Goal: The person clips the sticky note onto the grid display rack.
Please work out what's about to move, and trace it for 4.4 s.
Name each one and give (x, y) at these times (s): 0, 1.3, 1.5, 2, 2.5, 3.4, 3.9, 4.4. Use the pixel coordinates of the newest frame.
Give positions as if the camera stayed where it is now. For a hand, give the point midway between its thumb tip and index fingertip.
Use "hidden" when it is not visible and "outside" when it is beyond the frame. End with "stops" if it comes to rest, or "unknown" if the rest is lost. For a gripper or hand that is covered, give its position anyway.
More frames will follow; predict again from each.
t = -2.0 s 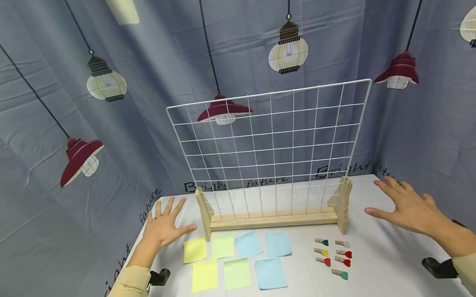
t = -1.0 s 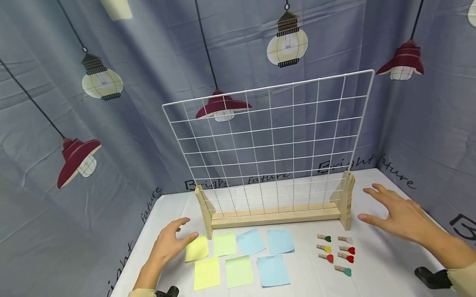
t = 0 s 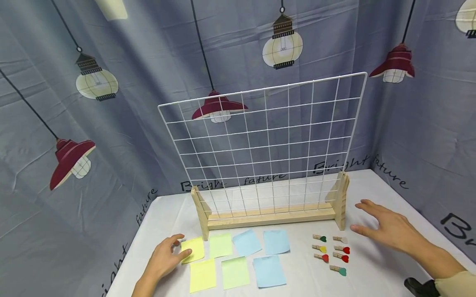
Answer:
yellow sticky note: (193, 250) (193, 250) (193, 250) (193, 251) (193, 246) (201, 236) (208, 232) (215, 230)
left hand: (193, 244) (189, 248) (189, 248) (188, 245) (188, 242) (196, 230) (203, 227) (209, 224)
right hand: (360, 217) (352, 230) (352, 233) (352, 236) stops

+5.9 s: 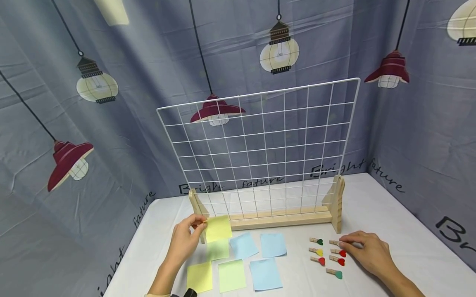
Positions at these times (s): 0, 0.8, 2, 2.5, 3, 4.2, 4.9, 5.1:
yellow sticky note: (219, 229) (218, 228) (218, 227) (220, 225) (222, 223) (224, 220) (227, 216) (228, 213)
wooden clip with pale pink heart: (335, 243) (337, 241) (341, 234) (340, 230) (335, 225) (316, 209) (299, 200) (293, 197)
left hand: (212, 223) (212, 223) (214, 221) (214, 219) (216, 218) (220, 214) (223, 208) (223, 206)
right hand: (346, 243) (347, 240) (352, 235) (350, 229) (345, 223) (323, 205) (307, 196) (301, 195)

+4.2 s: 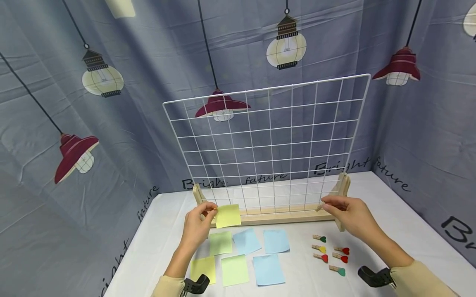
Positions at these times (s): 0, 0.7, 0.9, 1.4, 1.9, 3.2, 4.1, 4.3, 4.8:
yellow sticky note: (228, 216) (231, 212) (232, 209) (232, 201) (229, 193) (229, 181) (230, 177) stops
wooden clip with pale pink heart: (321, 207) (303, 197) (297, 195) (281, 189) (267, 187) (242, 170) (234, 163) stops
left hand: (224, 210) (227, 204) (227, 202) (226, 195) (224, 187) (223, 173) (224, 170) stops
right hand: (328, 203) (312, 194) (306, 192) (291, 188) (275, 187) (249, 168) (240, 160) (239, 160) (235, 162)

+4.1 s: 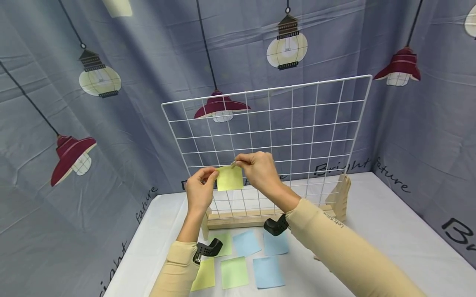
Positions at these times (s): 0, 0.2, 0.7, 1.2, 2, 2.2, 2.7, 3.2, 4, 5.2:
left hand: (223, 171) (224, 171) (224, 171) (224, 170) (221, 172) (221, 174) (227, 182) (229, 196) (221, 212) (210, 230)
right hand: (240, 162) (239, 162) (235, 164) (234, 162) (241, 165) (249, 170) (267, 181) (298, 188) (326, 205) (352, 214)

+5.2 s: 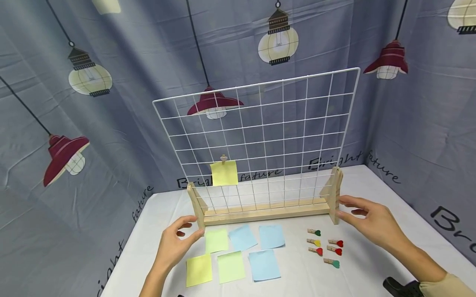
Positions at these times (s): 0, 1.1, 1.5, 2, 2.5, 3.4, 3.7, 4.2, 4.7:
yellow sticky note: (199, 270) (199, 270) (199, 270) (199, 270) (198, 270) (196, 265) (198, 258) (204, 247) (211, 242)
left hand: (206, 225) (203, 248) (202, 255) (202, 262) (201, 261) (197, 253) (197, 247) (201, 238) (206, 232)
right hand: (344, 206) (344, 210) (344, 213) (343, 215) (343, 218) (347, 223) (347, 225) (347, 229) (346, 235)

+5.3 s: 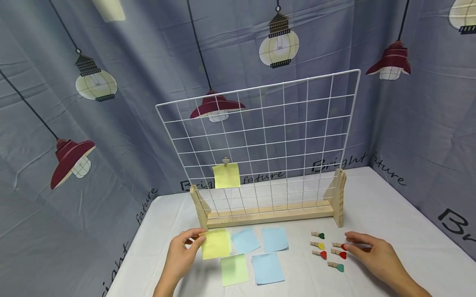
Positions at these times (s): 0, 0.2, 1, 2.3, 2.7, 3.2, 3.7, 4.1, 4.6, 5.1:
yellow sticky note: (216, 244) (216, 244) (218, 243) (221, 241) (221, 241) (222, 242) (224, 242) (226, 240) (228, 237) (232, 234)
wooden clip with red heart: (340, 245) (340, 245) (340, 246) (340, 245) (342, 240) (340, 237) (339, 232) (337, 227) (337, 226) (333, 222)
left hand: (212, 234) (212, 234) (214, 233) (216, 231) (217, 230) (218, 231) (220, 231) (223, 229) (224, 226) (228, 223)
right hand: (351, 240) (354, 241) (350, 245) (349, 245) (353, 243) (352, 239) (349, 233) (346, 227) (345, 223) (341, 219)

